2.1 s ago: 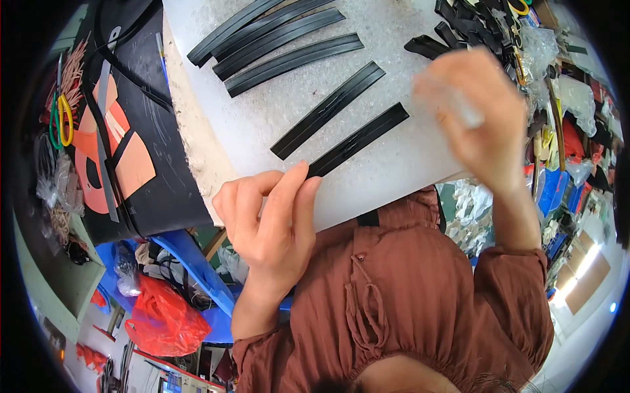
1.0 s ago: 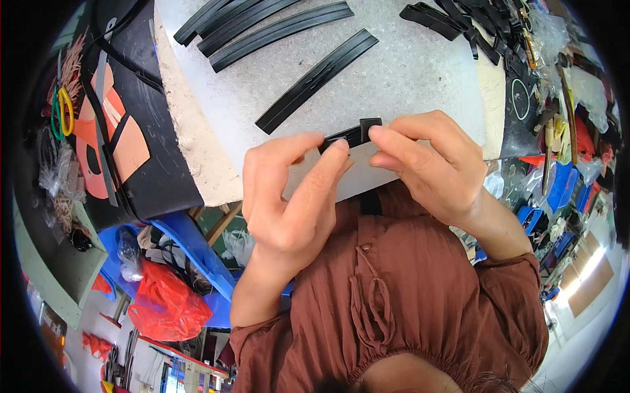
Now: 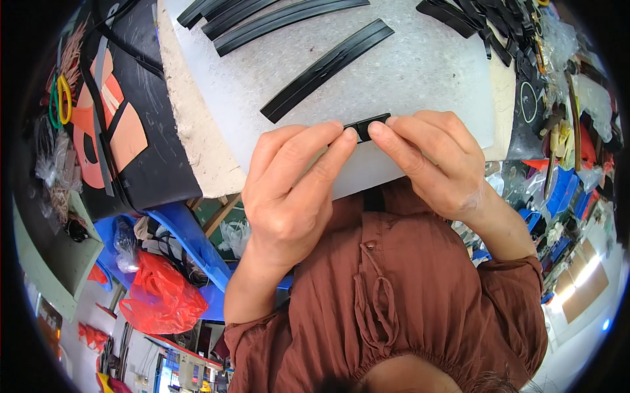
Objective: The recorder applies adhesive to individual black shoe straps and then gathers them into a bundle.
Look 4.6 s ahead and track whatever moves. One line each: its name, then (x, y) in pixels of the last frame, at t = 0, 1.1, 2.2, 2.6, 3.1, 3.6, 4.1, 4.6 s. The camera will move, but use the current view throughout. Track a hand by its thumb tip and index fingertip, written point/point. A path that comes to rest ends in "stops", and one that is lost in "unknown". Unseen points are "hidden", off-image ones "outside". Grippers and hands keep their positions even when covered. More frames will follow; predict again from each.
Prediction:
black shoe strap: (362, 129) (358, 131) (429, 57) (443, 52) (461, 45) stops
black shoe strap: (326, 69) (326, 69) (325, 65) (326, 74) (351, 99) (352, 103) (353, 102) (349, 105)
left hand: (335, 154)/(351, 134) (326, 171)/(341, 138) (266, 125)/(262, 101) (287, 119)/(273, 97) (315, 126)/(308, 105) (314, 148)/(335, 106) (317, 144)/(335, 105) (318, 147)/(330, 109)
right hand: (401, 162)/(380, 126) (392, 169)/(381, 135) (454, 93)/(448, 68) (396, 43)/(378, 28) (401, 87)/(398, 74) (403, 130)/(373, 94) (401, 130)/(363, 99) (394, 145)/(367, 101)

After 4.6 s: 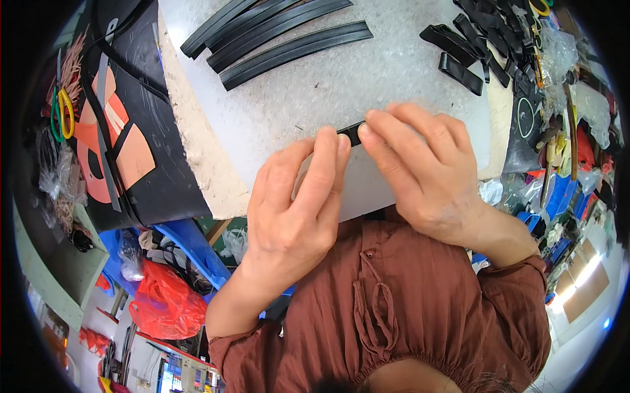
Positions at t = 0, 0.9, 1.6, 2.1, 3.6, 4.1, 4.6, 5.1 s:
black shoe strap: (350, 134) (326, 138) (329, 140) (328, 141) (423, 71) stops
black shoe strap: hidden outside outside outside (387, 110) (357, 120) stops
small white glue bottle: hidden outside outside outside outside (465, 43) (403, 116) (409, 107)
left hand: (322, 172)/(333, 139) (309, 184)/(325, 147) (313, 186)/(326, 148) (304, 183)/(325, 148) (360, 152)/(355, 146) (320, 166)/(332, 147) (326, 157)/(339, 143) (327, 157)/(338, 143)
right hand: (392, 171)/(368, 131) (358, 174)/(353, 143) (357, 176)/(355, 146) (360, 173)/(354, 145) (479, 16)/outside (446, 72)/(447, 22) (440, 141)/(411, 103) (440, 121)/(418, 88)

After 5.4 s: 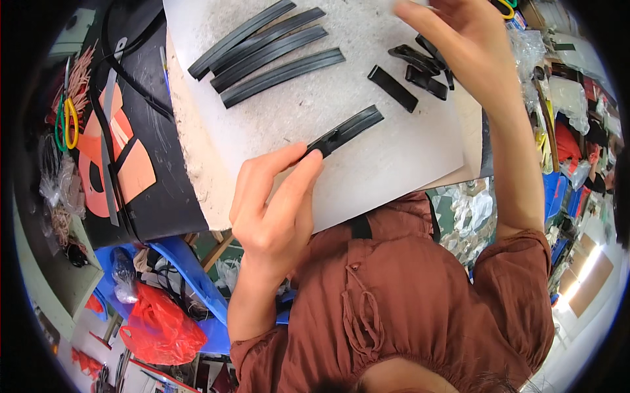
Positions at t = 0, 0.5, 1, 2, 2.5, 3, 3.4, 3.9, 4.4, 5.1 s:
black shoe strap: (337, 137) (353, 154) (344, 161) (339, 161) (339, 164) (341, 164) (343, 163) (342, 164) (346, 161) (351, 168)
left hand: (306, 171)/(313, 155) (322, 187)/(328, 167) (317, 201)/(328, 167) (322, 199)/(333, 165) (331, 196)/(338, 163) (332, 201)/(339, 162) (334, 200)/(339, 160) (333, 203)/(340, 164) (321, 188)/(330, 160) (326, 173)/(323, 153)
right hand: (399, 10)/outside (390, 145)/(384, 112) (388, 169)/(352, 151) (380, 180)/(353, 149) (370, 186)/(357, 155) (371, 188)/(360, 159) (373, 190)/(362, 161) (371, 189)/(359, 160) (396, 152)/(361, 134) (369, 184)/(351, 139)

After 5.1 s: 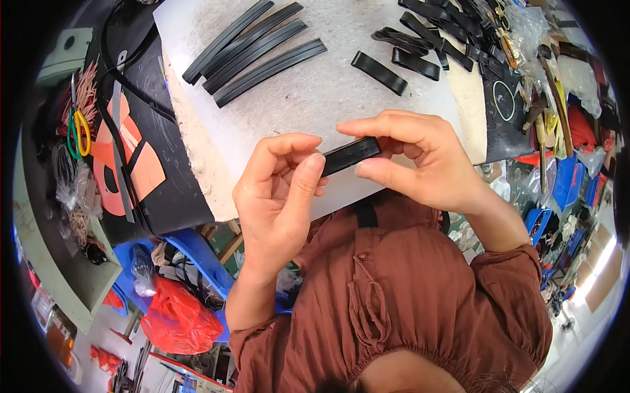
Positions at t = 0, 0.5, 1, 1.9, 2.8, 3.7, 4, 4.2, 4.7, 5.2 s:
black shoe strap: (348, 155) (365, 162) (377, 167) (380, 173) hidden hidden hidden hidden hidden hidden
bunch of four black straps: (252, 52) (252, 52) (252, 52) (252, 52) (251, 27) (138, 58) (92, 112) (101, 77) (142, 55) (142, 55)
bundle of black straps: hidden hidden hidden hidden hidden outside outside outside outside (84, 29)
white rubber band: hidden hidden hidden hidden hidden outside outside outside outside (85, 25)
left hand: (316, 161)/(313, 141) (330, 166)/(327, 145) (343, 173)/(337, 153) (350, 174)/(344, 154) (244, 54)/(228, 23) (136, 75)/(130, 69) (93, 123)/(89, 121) (105, 85)/(107, 76) (125, 9)/(116, 7) unknown
right hand: (361, 170)/(340, 126) (371, 176)/(358, 142) (389, 147)/(370, 137) (398, 169)/(383, 153) (428, 52)/(411, 36) (334, 87)/(307, 74) (328, 87)/(300, 71) (330, 89)/(302, 71) (327, 87)/(299, 71) (321, 95)/(295, 81)

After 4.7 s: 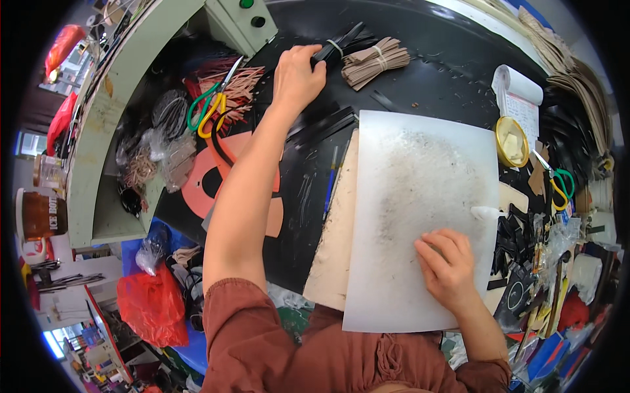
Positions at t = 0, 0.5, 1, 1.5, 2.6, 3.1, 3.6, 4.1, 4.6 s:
small white glue bottle: (484, 213) (484, 213) (484, 213) hidden (498, 181) (494, 182) hidden hidden hidden
bundle of black straps: (338, 47) (290, 40) (380, 223) (380, 271) (424, 180) (420, 189) stops
white rubber band: (336, 47) (292, 35) (373, 251) (392, 267) hidden hidden hidden hidden hidden
black shoe strap: hidden hidden hidden hidden hidden hidden (421, 244) (420, 311) (428, 309)
left hand: (325, 61)/(318, 47) (298, 36)/(307, 40) (407, 287)/(406, 237) (395, 336)/(401, 308) (413, 243)/(430, 159) (410, 267)/(419, 209) (377, 255)/(388, 241) (405, 230)/(419, 220) (382, 270)/(403, 260)
right hand: (425, 258)/(421, 244) (420, 262)/(416, 250) (408, 283)/(410, 261) (440, 253)/(451, 253) (479, 188)/(486, 172) (500, 192)/(513, 170) (442, 244)/(440, 234) (433, 321)/(433, 310) (442, 244)/(444, 229)

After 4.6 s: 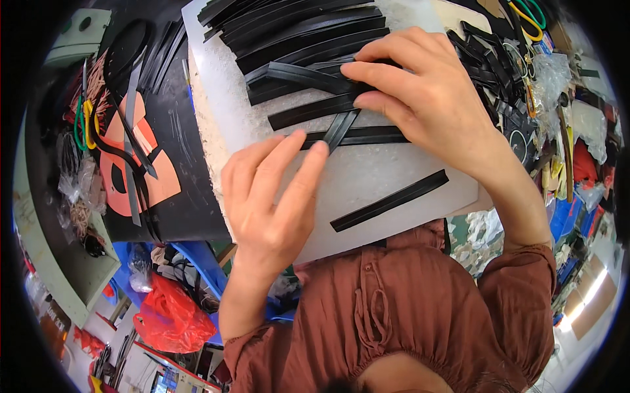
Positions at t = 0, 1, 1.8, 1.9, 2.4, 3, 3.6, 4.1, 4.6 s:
small white glue bottle: hidden hidden hidden hidden hidden hidden hidden (496, 126) (419, 206)
black shoe strap: (359, 137) (359, 137) (369, 176) (375, 177) stops
black shoe strap: (320, 109) (364, 160) (355, 147) stops
black shoe strap: (342, 125) (329, 113) (362, 91) (362, 92) (344, 119) stops
black shoe strap: (315, 79) (319, 98) (333, 94) stops
left hand: (300, 169)/(316, 143) (311, 209)/(331, 190) (315, 132)/(321, 114) (314, 130)/(321, 114) (332, 166)/(343, 150) (359, 241)/(330, 157) (348, 254)/(325, 148) (360, 298)/(338, 233) (378, 276)/(347, 228)
right hand: (372, 97)/(359, 74) (380, 99)/(351, 85) (403, 164)/(394, 151) (412, 134)/(407, 119) (429, 203)/(418, 192) (457, 24)/outside outside (479, 139)/(482, 111) (441, 232)/(433, 208)

